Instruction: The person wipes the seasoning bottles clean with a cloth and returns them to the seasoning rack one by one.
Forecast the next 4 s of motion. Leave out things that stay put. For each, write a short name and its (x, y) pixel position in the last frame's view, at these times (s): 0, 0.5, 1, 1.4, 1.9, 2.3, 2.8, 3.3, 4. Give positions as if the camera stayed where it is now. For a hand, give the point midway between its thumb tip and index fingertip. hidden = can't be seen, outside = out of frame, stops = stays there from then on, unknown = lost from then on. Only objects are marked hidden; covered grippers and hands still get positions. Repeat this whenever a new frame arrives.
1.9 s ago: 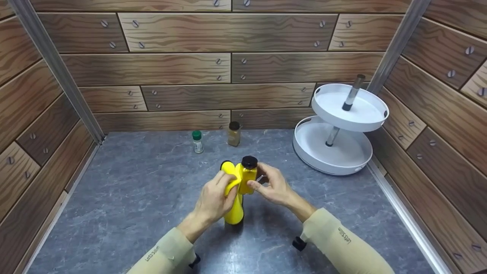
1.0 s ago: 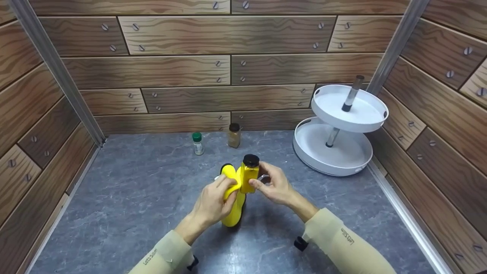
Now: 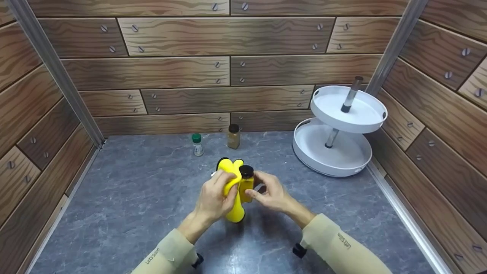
yellow cloth with black trim: (234, 187) (232, 192) (230, 196) (226, 192) stops
yellow spice bottle with black cap: (246, 184) (249, 176) (249, 174) (250, 175) (252, 179) (255, 185) (256, 192) stops
left hand: (244, 184) (245, 191) (239, 189) (233, 184) (227, 179) stops
right hand: (252, 187) (254, 179) (254, 176) (256, 178) (259, 185) (263, 191) (265, 198) stops

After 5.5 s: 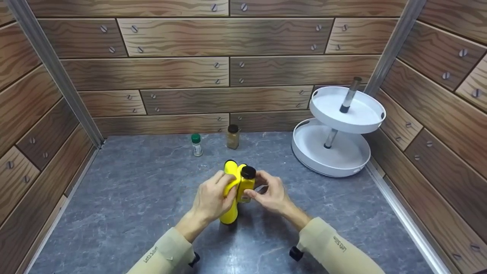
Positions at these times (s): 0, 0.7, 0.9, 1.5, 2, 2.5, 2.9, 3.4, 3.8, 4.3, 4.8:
yellow cloth with black trim: (232, 189) (233, 196) (233, 197) (234, 190) (234, 186) (235, 195) (236, 197) (237, 187) (235, 188) (220, 195) (204, 197)
yellow spice bottle with black cap: (247, 184) (249, 177) (248, 175) (246, 181) (246, 182) (250, 175) (249, 174) (248, 182) (248, 183) stops
left hand: (243, 186) (244, 197) (244, 198) (243, 186) (243, 183) (245, 193) (244, 192) (245, 182) (241, 180) (224, 181) (207, 182)
right hand: (253, 187) (255, 179) (255, 176) (252, 182) (252, 183) (256, 176) (255, 176) (254, 183) (255, 184) (258, 186) (258, 187)

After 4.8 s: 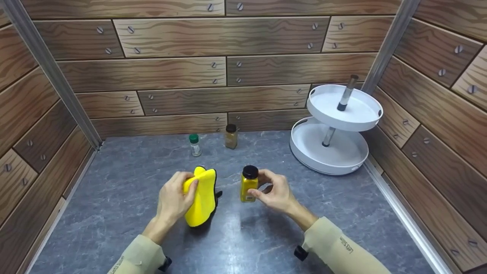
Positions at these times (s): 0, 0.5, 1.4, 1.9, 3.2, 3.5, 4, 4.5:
yellow cloth with black trim: (201, 196) (189, 201) (176, 199) stops
yellow spice bottle with black cap: (249, 184) (251, 185) (258, 183) (279, 175) (309, 160) (316, 156) (322, 153) (326, 149)
left hand: (205, 182) (186, 187) (171, 191) (173, 189) (221, 180) (240, 177) (272, 177) (292, 168)
right hand: (256, 186) (258, 187) (266, 185) (286, 178) (316, 163) (322, 161) (327, 157) (332, 154)

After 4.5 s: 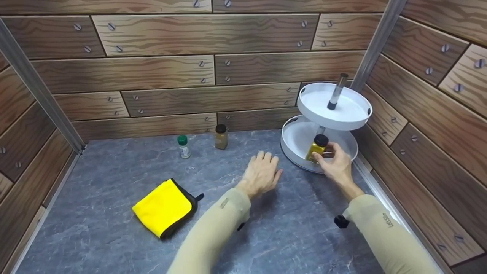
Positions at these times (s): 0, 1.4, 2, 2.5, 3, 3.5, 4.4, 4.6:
left hand: (284, 169) (304, 160) (305, 162) (298, 162) (282, 159) (254, 159) (209, 173) (196, 177)
right hand: (323, 153) (325, 155) (323, 155) (326, 155) (322, 160) (306, 163) (268, 159) (262, 156)

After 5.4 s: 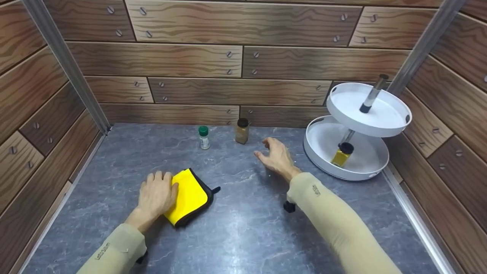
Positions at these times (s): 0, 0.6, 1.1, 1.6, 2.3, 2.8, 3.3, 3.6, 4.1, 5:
yellow cloth with black trim: (186, 197) (186, 197) (186, 197) (186, 197) (182, 193) (191, 193) (204, 193) (212, 190) (224, 190) (230, 189)
brown spice bottle with black cap: (242, 131) (242, 131) (242, 131) (243, 131) (245, 134) (247, 147) (256, 160) (257, 174) (244, 194) (243, 196)
left hand: (183, 183) (175, 189) (171, 192) (169, 192) (173, 194) (185, 185) (202, 183) (212, 180) (228, 179) (236, 194)
right hand: (266, 151) (257, 145) (255, 139) (250, 135) (253, 137) (255, 151) (263, 163) (262, 176) (249, 195) (248, 197)

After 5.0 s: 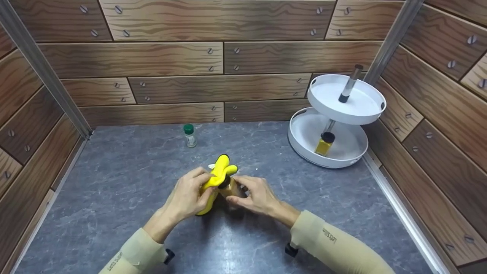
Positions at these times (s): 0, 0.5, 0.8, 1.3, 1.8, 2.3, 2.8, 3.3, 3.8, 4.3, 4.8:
yellow cloth with black trim: (216, 181) (214, 185) (218, 179) (219, 177) (215, 186) (215, 190) (212, 191) (214, 189) (219, 186) (221, 184) (221, 190)
brown spice bottle with black cap: (231, 190) (230, 188) (229, 193) (230, 192) (234, 185) (234, 188) (231, 187) (234, 183) (235, 179) (239, 173) (239, 168)
left hand: (224, 187) (224, 186) (229, 183) (224, 186) (225, 186) (229, 184) (222, 177) (222, 177) (230, 182) (233, 190) (234, 190)
right hand: (236, 191) (236, 190) (234, 195) (237, 192) (239, 185) (239, 191) (237, 188) (240, 183) (241, 179) (245, 174) (245, 170)

